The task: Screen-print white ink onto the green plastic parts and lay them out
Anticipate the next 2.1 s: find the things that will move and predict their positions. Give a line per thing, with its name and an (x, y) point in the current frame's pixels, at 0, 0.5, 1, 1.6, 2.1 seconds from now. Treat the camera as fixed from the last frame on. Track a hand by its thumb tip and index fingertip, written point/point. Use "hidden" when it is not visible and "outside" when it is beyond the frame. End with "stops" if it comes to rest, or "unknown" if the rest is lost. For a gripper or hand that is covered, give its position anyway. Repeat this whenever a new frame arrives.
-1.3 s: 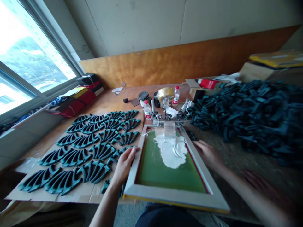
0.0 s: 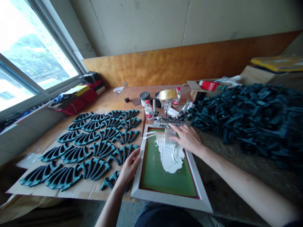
hinged screen-printing frame with green mesh: (168, 165) (178, 117) stops
curved green plastic part: hidden (173, 158) (113, 186) (99, 189) (99, 189)
cardboard sheet with rows of green parts: (88, 153) (88, 153) (88, 153) (98, 151) (99, 149)
left hand: (140, 155)/(140, 149) (132, 124)/(139, 125) (121, 181)/(126, 189) (105, 189)/(105, 196) (105, 186)/(104, 191)
right hand: (174, 135)/(172, 124) (179, 158)/(183, 161) (137, 196)/(133, 190) (130, 201)/(127, 190) (132, 200)/(129, 192)

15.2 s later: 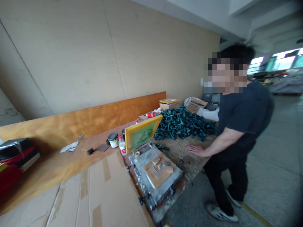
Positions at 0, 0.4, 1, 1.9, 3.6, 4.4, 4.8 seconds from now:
heap of green plastic parts: (182, 124) (182, 124) (182, 124) (179, 122) (176, 122) (179, 121) (179, 122)

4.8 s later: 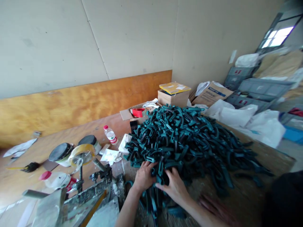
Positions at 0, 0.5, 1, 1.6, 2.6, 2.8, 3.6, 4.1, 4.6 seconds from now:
heap of green plastic parts: (180, 148) (182, 148) (176, 135) (171, 134) (183, 149) (186, 152) (194, 160) (182, 161) (164, 186)
curved green plastic part: hidden hidden hidden hidden hidden hidden hidden (174, 155) outside
left hand: (154, 178)/(158, 164) (158, 175)/(159, 174) (149, 115)/(148, 119) (154, 118)/(152, 122) (160, 146)/(156, 138) (159, 156)/(155, 145) (171, 193)/(158, 167) (172, 207)/(157, 178) outside
right hand: (158, 186)/(161, 170) (165, 196)/(166, 198) (173, 104)/(175, 105) (167, 109)/(168, 110) (162, 143)/(160, 138) (162, 151)/(160, 144) (169, 160)/(164, 152) (172, 158)/(167, 147) outside

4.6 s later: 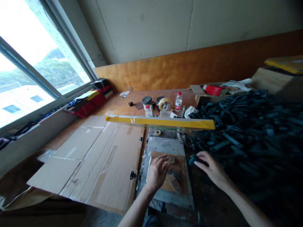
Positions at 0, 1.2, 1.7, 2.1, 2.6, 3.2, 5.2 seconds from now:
hinged screen-printing frame with green mesh: (160, 124) (157, 168) (161, 168) (161, 167) (160, 168) (158, 167) (158, 170)
ink-covered squeegee: (165, 115) (165, 115) (166, 151) (162, 166) (163, 170) (164, 137) (164, 137)
left hand: (168, 164)/(169, 159) (127, 153)/(134, 152) (137, 164)/(138, 158) (137, 164)/(139, 158) (137, 164)/(138, 158) (128, 152)/(134, 150) (129, 156)/(134, 155)

